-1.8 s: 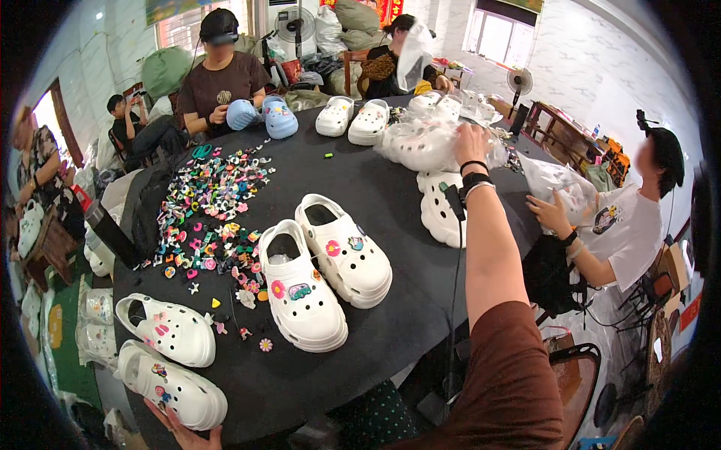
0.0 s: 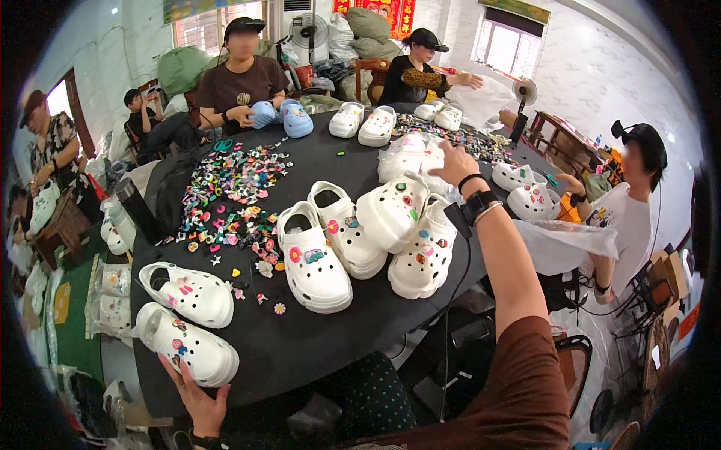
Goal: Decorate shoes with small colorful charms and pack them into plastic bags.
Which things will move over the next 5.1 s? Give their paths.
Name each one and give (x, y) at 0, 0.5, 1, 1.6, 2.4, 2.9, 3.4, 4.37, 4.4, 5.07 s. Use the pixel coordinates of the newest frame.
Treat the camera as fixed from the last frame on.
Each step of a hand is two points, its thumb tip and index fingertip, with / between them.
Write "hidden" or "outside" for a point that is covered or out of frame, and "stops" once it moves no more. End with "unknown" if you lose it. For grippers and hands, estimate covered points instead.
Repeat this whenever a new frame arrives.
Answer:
clear plastic bag with white clogs: (415, 161) (443, 174) stops
left hand: (227, 386)/(179, 360) (233, 385)/(190, 360) (236, 378)/(191, 350) (159, 301)/(152, 304) (172, 315)/(168, 324) (180, 319)/(173, 332) (183, 320)/(180, 332) (185, 321)/(181, 328) (184, 321)/(180, 328) (174, 339)/(179, 345)
right hand: (432, 174)/(445, 154) (470, 176)/(483, 169) (436, 220)/(446, 204) (315, 332)/(309, 308) (242, 365)/(214, 337) (271, 284)/(270, 282) (261, 276)/(258, 274) (252, 224)/(255, 216) (250, 223)/(253, 216) (201, 339)/(197, 333)

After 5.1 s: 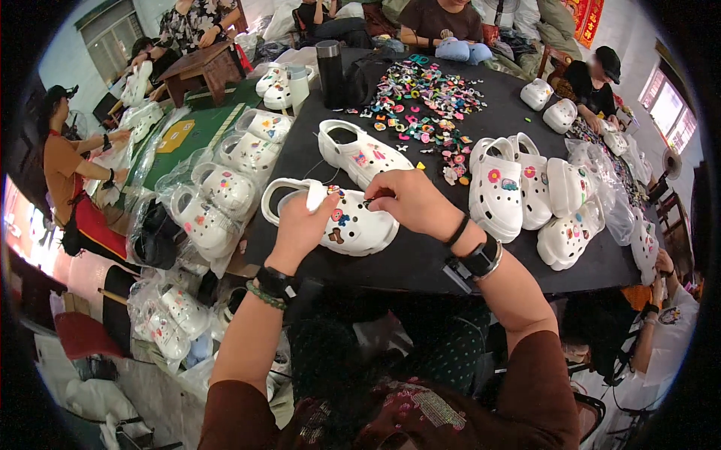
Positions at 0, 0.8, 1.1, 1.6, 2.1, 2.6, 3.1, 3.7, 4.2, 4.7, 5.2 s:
white clog with pink charms: (364, 154) (364, 154) (364, 154) (364, 154) (364, 154) (364, 154) (364, 154) (359, 167) stops
small teal charm: (367, 202) hidden hidden (356, 222) (353, 217) (352, 217) (363, 199) stops
left hand: (335, 197)/(332, 206) (339, 210)/(330, 217) (339, 217)/(334, 219) (336, 223)/(332, 220) (333, 215)/(331, 214) (335, 218)/(331, 218) (340, 175)/(301, 154) (353, 164)/(332, 167) (351, 171)/(335, 180) (349, 173)/(338, 170) (352, 171)/(341, 173)
right hand: (374, 206)/(372, 199) (364, 208)/(362, 184) (363, 219)/(357, 188) (357, 222)/(359, 195) (359, 220)/(357, 200) (355, 218)/(356, 198) (355, 228)/(372, 189) (405, 189)/(408, 185) (427, 148)/(428, 145) (403, 155)/(411, 148) (414, 144)/(415, 142)

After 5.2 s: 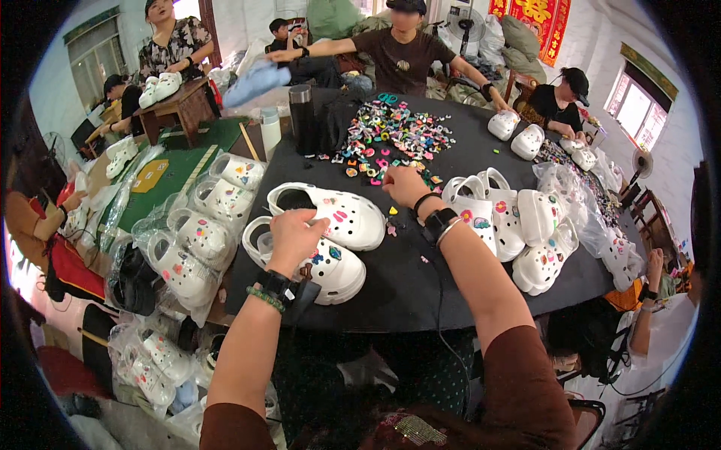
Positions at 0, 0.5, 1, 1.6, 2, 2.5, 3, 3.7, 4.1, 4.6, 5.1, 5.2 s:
small pale pink charm: hidden hidden hidden hidden (381, 209) (348, 194) (340, 203) (341, 207) stops
right hand: (384, 188)/(386, 186) (370, 204)/(372, 201) (359, 213)/(355, 206) (387, 194)/(396, 190) (385, 210)/(392, 203) (354, 194)/(351, 192) (346, 208)/(346, 201) (343, 212)/(345, 188) (343, 214)/(347, 188) (343, 216)/(347, 194) (342, 216)/(350, 182) (342, 216)/(352, 180)

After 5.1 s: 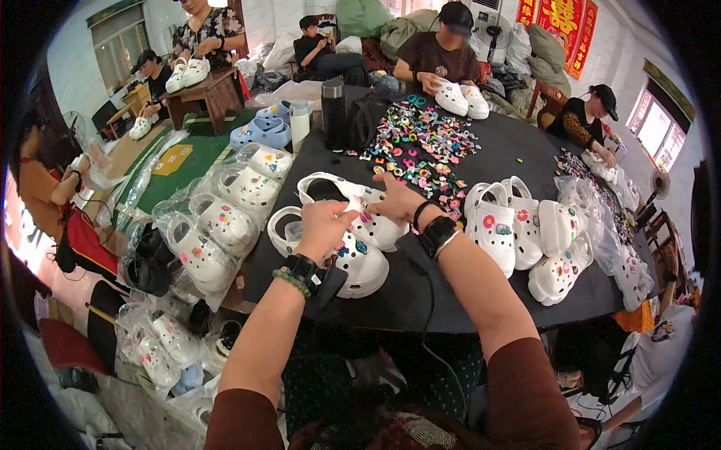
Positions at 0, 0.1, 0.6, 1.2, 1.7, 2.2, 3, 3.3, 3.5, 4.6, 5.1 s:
white clog with brown bone charm: (346, 260) (346, 260) (346, 260) (346, 260) (346, 260) (339, 257) (238, 166) (218, 140) (207, 145) hidden hidden
white clog with pink charms: (359, 210) (358, 210) (362, 209) (355, 200) (360, 205) (362, 204) (255, 130) (213, 121) (196, 129) hidden hidden
bunch of plastic-bagged white clogs: (226, 216) (226, 216) (226, 216) (226, 216) (226, 216) (226, 216) (226, 216) (226, 216) (226, 216) (222, 200) (201, 206)
left hand: (355, 213)/(343, 215) (354, 213)/(344, 214) (353, 213)/(347, 213) (355, 217)/(345, 216) (352, 207)/(340, 208) (349, 211)/(335, 212) (221, 147)/(223, 135) (196, 132)/(189, 128) (193, 180)/(177, 174) (202, 154)/(201, 157) (136, 133)/(141, 136)
right hand: (368, 211)/(378, 179) (368, 211)/(380, 177) (375, 206)/(383, 181) (366, 206)/(379, 168) (383, 209)/(394, 180) (410, 262)/(413, 242) (412, 282)/(410, 270) (416, 286)/(411, 274) (417, 286)/(412, 273) (411, 284)/(408, 271) (383, 261)/(387, 236)

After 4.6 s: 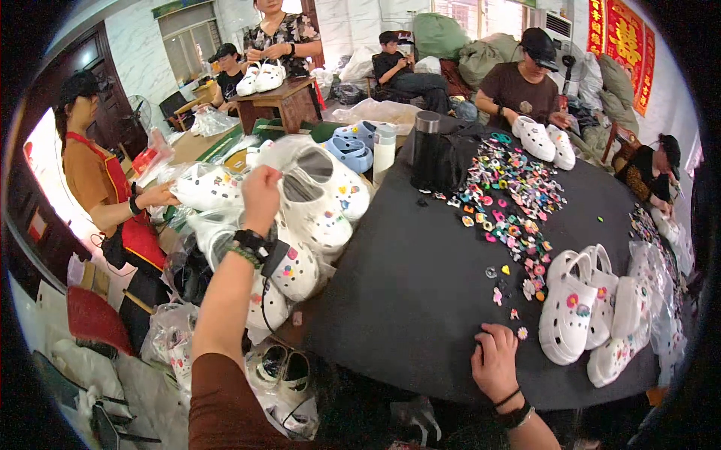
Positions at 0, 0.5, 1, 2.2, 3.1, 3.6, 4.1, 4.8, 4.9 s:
bunch of plastic-bagged white clogs: (295, 231) (271, 245) (527, 404) (581, 410) (686, 247) (653, 266) (656, 275) (663, 286) (663, 286)
left hand: (277, 173)/(275, 176) (199, 145)/(204, 149) (475, 307)/(460, 315) (566, 424)/(641, 299) (384, 341)/(379, 319) (385, 342)/(382, 320) (375, 342)/(372, 320) (379, 330)/(377, 310) (379, 330)/(377, 310)
right hand: (481, 351)/(482, 339) (468, 338)/(480, 315) (478, 424)/(567, 272) (635, 359)/(626, 353) unknown

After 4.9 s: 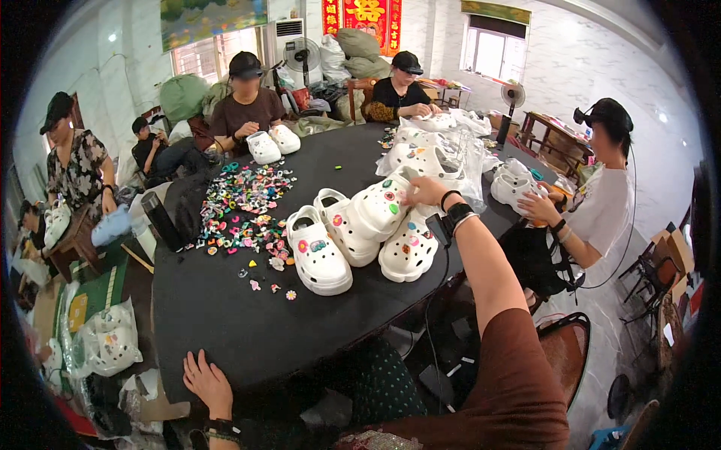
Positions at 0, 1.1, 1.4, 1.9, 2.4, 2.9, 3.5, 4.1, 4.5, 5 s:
chunky white clog with green charms: (383, 204) (205, 342) (204, 348) stops
chunky white clog with blue and orange charms: (410, 243) (252, 318) (230, 315) (231, 303) (231, 303) (231, 303) (231, 303) (234, 302) (226, 300) (212, 304)
white clog with pink flower charm: (346, 229) (346, 229) (346, 229) (346, 229) (348, 226) (356, 217) (349, 219) stops
left hand: (210, 366)/(200, 354) (66, 386)/(50, 363) (71, 381)/(57, 359) (81, 353)/(71, 329) (99, 338)/(93, 314) (124, 321)/(124, 299) (134, 305)/(129, 289) (207, 294)/(193, 288) (202, 296)/(194, 295) (196, 302)/(185, 305)
right hand: (400, 203)/(412, 192) (213, 320)/(188, 312) (210, 321)/(187, 308) (301, 320)/(296, 315) (331, 286)/(317, 273) (347, 270)/(332, 264) (271, 372)/(259, 312) (262, 372)/(251, 316) (254, 366)/(240, 318) (257, 361)/(235, 315)

